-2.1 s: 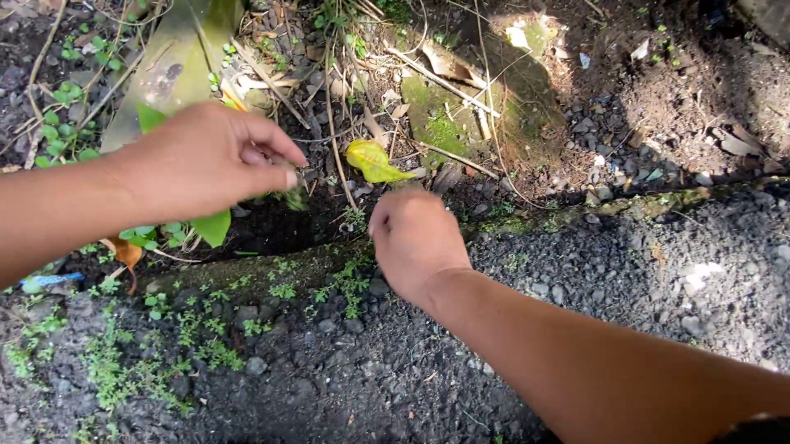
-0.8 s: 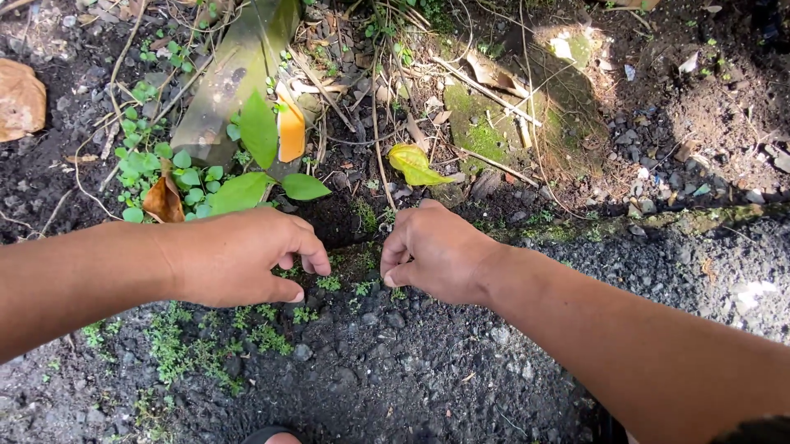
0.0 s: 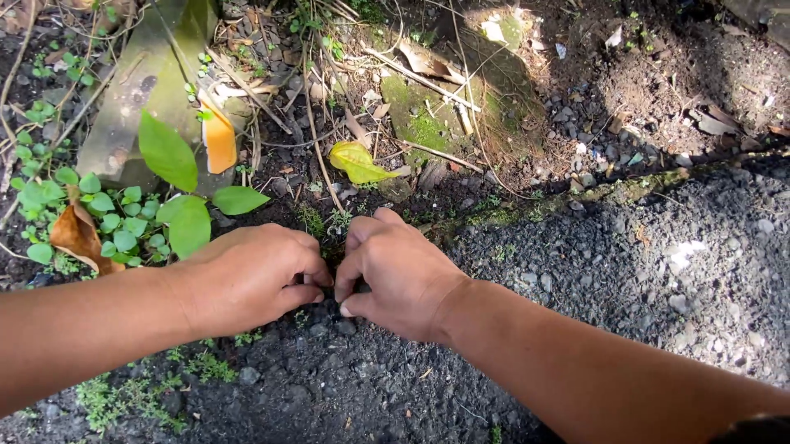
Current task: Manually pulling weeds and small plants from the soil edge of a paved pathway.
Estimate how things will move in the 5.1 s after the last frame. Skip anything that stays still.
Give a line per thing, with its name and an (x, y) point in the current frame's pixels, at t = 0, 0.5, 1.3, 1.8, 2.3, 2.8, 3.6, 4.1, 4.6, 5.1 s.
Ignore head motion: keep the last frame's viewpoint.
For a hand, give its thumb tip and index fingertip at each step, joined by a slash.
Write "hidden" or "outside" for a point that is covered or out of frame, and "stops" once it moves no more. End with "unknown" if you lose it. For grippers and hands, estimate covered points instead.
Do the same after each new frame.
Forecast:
left hand: (316, 302)/(325, 286) (293, 235)/(297, 229) (275, 286)/(280, 278) (283, 270)/(285, 245) (304, 326)/(307, 309) (279, 294)/(300, 274) (282, 270)/(286, 261) (287, 268)/(287, 254) (275, 305)/(291, 300) (261, 292)/(285, 282)
right hand: (355, 321)/(345, 301) (365, 244)/(361, 235) (359, 237)/(353, 226) (357, 301)/(360, 295) (367, 255)/(369, 242) (385, 233)/(402, 201) (380, 237)/(407, 204) (379, 239)/(407, 206) (379, 240)/(406, 208) (380, 239)/(407, 214)

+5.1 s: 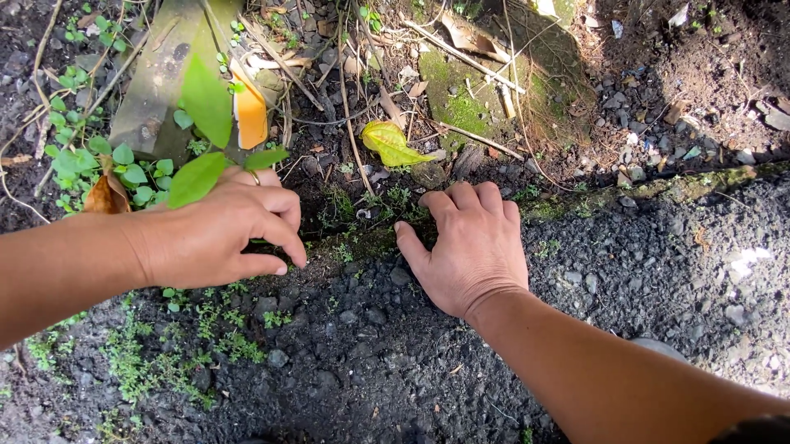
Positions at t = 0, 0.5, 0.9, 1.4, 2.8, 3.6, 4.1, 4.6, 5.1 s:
left hand: (279, 279)/(304, 270) (290, 249)/(297, 232) (304, 250)/(298, 237) (302, 226)/(298, 220) (336, 214)/(328, 210) (380, 230)/(381, 221) (387, 270)/(390, 252) (350, 271)/(355, 262) (342, 281)/(336, 272)
right hand: (403, 229)/(431, 203) (402, 229)/(431, 204) (401, 229)/(431, 206) (401, 229)/(431, 208) (399, 230)/(427, 203) (413, 214)/(426, 192) (413, 216)/(425, 190) (413, 214)/(424, 192) (412, 244)/(426, 208)

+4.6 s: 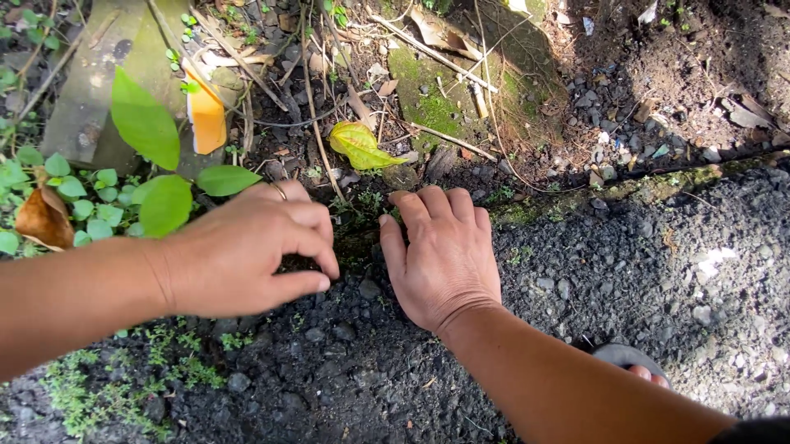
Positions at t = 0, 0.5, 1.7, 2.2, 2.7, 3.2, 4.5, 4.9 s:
left hand: (319, 286)/(324, 275) (311, 298)/(304, 288) (223, 337)/(224, 323) (260, 346)/(279, 319) (283, 335)/(277, 328) (245, 279)/(250, 258) (222, 308)/(212, 301) (225, 358)/(228, 347)
right hand: (385, 223)/(397, 199) (385, 256)/(398, 217) (353, 250)/(354, 245) (329, 313)/(329, 302) (316, 297)/(315, 286) (340, 280)/(330, 262) (373, 232)/(391, 199) (373, 235)/(393, 201)

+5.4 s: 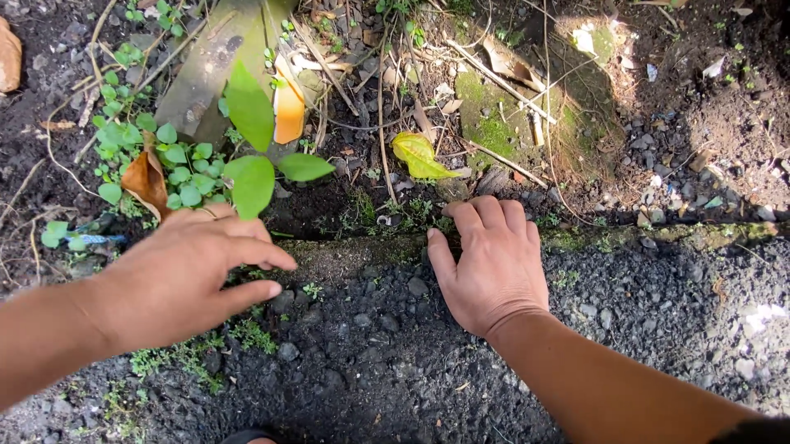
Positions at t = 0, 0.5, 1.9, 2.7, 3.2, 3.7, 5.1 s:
round-leaved weed clump: (142, 146) (142, 146) (142, 146) (142, 146) (142, 146) (142, 146) (188, 152)
left hand: (274, 295)/(290, 269) (310, 273)/(311, 267) (283, 285)/(258, 278) (260, 285)/(255, 281) (238, 265)/(239, 255) (244, 250)/(241, 240) (194, 177)/(151, 150)

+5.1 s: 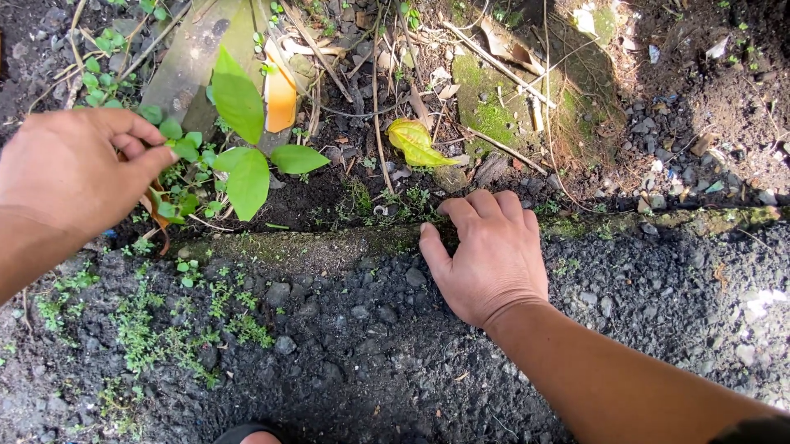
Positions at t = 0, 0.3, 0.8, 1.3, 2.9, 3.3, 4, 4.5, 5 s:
curled brown dry leaf: (154, 206) (154, 206) (154, 206) (104, 148) (135, 177) (124, 170) stops
round-leaved weed clump: (173, 142) (146, 141) (151, 131) (116, 105) (149, 114) (146, 117) (140, 123) (122, 115) (89, 92)
left hand: (180, 168)/(135, 141) (128, 131)/(113, 131) (189, 222)/(183, 167) (96, 108)/(85, 104) (148, 140)/(134, 139) (227, 85)/(212, 51) unknown

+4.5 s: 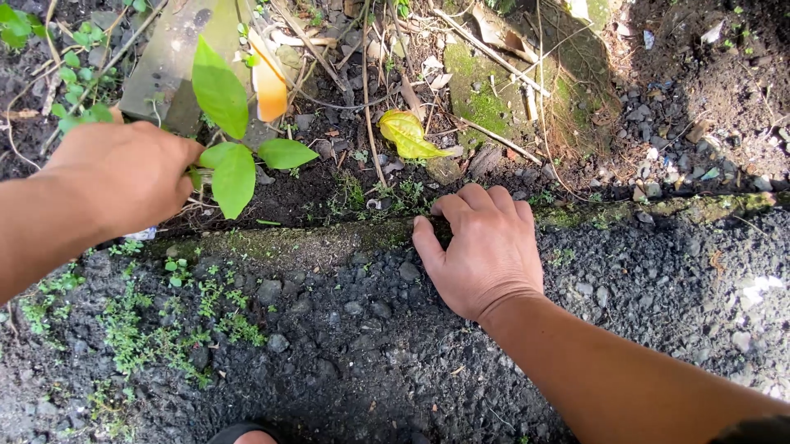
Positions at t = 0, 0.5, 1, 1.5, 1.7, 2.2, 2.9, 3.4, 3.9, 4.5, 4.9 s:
curled brown dry leaf: (83, 180) (83, 180) (83, 180) (83, 180) (83, 180) (38, 191) hidden hidden hidden hidden hidden
round-leaved weed clump: (93, 117) (59, 92) (74, 35) (74, 35) (84, 67) (104, 131) (73, 116) (73, 116) (68, 132) outside outside
left hand: (181, 189)/(197, 160) (119, 150)/(124, 128) (199, 113)/(230, 94) (200, 102)/(195, 98) (186, 126)/(156, 43) (92, 128)/(95, 115) (62, 132)/(72, 81) (54, 107)/(58, 66) (45, 133)/(46, 129) outside (149, 193)/(136, 156)

